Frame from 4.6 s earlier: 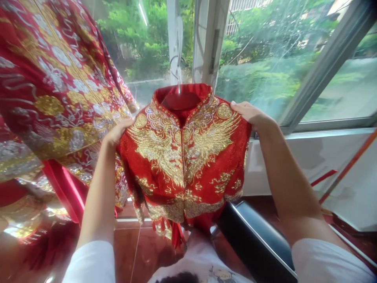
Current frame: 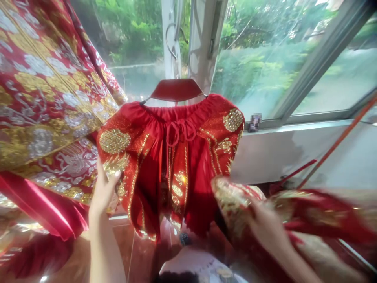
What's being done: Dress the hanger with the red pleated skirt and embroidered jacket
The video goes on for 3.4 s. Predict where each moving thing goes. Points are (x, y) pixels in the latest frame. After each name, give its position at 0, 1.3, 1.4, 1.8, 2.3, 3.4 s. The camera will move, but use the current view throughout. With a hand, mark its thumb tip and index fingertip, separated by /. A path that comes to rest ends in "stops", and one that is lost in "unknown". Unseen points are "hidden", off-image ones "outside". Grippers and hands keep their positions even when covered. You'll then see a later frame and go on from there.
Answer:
red gold-embroidered jacket: (277, 220) (257, 272) stops
red pleated skirt: (174, 165) (174, 165) (183, 172) (183, 177) (181, 171) (180, 164)
left hand: (119, 170)/(108, 157) (173, 145)/(172, 128) (171, 141)/(173, 127) (163, 151)/(160, 150) (176, 205)/(163, 199) (171, 173)/(173, 177)

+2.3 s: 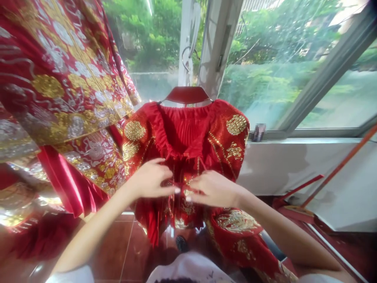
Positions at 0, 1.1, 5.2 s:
red pleated skirt: (184, 161) (184, 156) (175, 193)
left hand: (178, 185)/(167, 181) (176, 161)/(176, 165) (123, 128)/(121, 132)
right hand: (186, 191)/(195, 194) (178, 163)/(178, 167) (246, 120)/(259, 138)

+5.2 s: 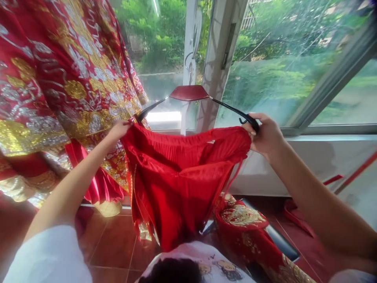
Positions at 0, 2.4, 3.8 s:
red pleated skirt: (180, 181) (207, 163) (209, 153)
left hand: (134, 125)/(132, 128) (240, 92)/(220, 105) (213, 94)/(212, 99)
right hand: (247, 114)/(258, 131) (254, 110)/(253, 119) (268, 57)/(282, 51)

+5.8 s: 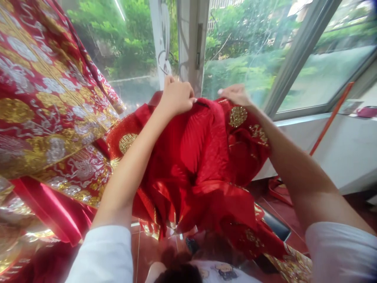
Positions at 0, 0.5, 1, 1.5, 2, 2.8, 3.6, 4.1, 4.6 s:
red pleated skirt: (194, 165) (186, 166) (186, 167) (182, 171) (182, 171) (181, 167) (184, 155) (186, 160) (187, 162)
left hand: (196, 98)/(193, 103) (132, 112)/(128, 125) (127, 119)/(128, 125) (140, 115)/(140, 123) (137, 115)/(131, 128) (134, 115)/(125, 130) (174, 184)/(174, 199) (186, 167)/(170, 181) (205, 99)/(199, 103)

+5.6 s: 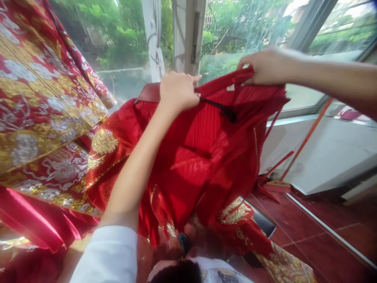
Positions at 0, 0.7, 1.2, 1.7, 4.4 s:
red pleated skirt: (191, 157) (169, 170) (167, 167) (168, 168) (177, 169)
red and black hanger: (156, 92) (155, 92) (156, 92) (155, 93) (164, 92)
left hand: (198, 97)/(201, 82) (190, 96)/(196, 95) (192, 97)/(195, 97) (193, 96)/(194, 98) (125, 110)/(120, 123)
right hand: (240, 85)/(240, 78) (202, 131)/(200, 124) (212, 128)/(219, 131) (204, 105)/(217, 113) (209, 94)/(219, 104)

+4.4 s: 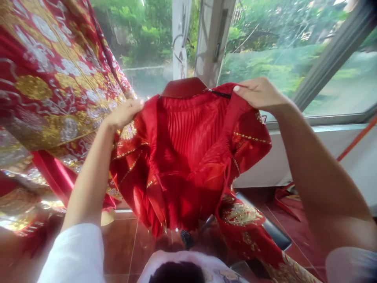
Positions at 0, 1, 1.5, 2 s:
red pleated skirt: (188, 161) (194, 159) (197, 160) (193, 153)
left hand: (147, 102)/(142, 114) (151, 106)/(149, 113) (149, 104)/(146, 116) (159, 185)/(164, 178)
right hand: (229, 90)/(238, 101) (233, 78)/(253, 90) (223, 86)/(236, 107) (229, 155)/(226, 161)

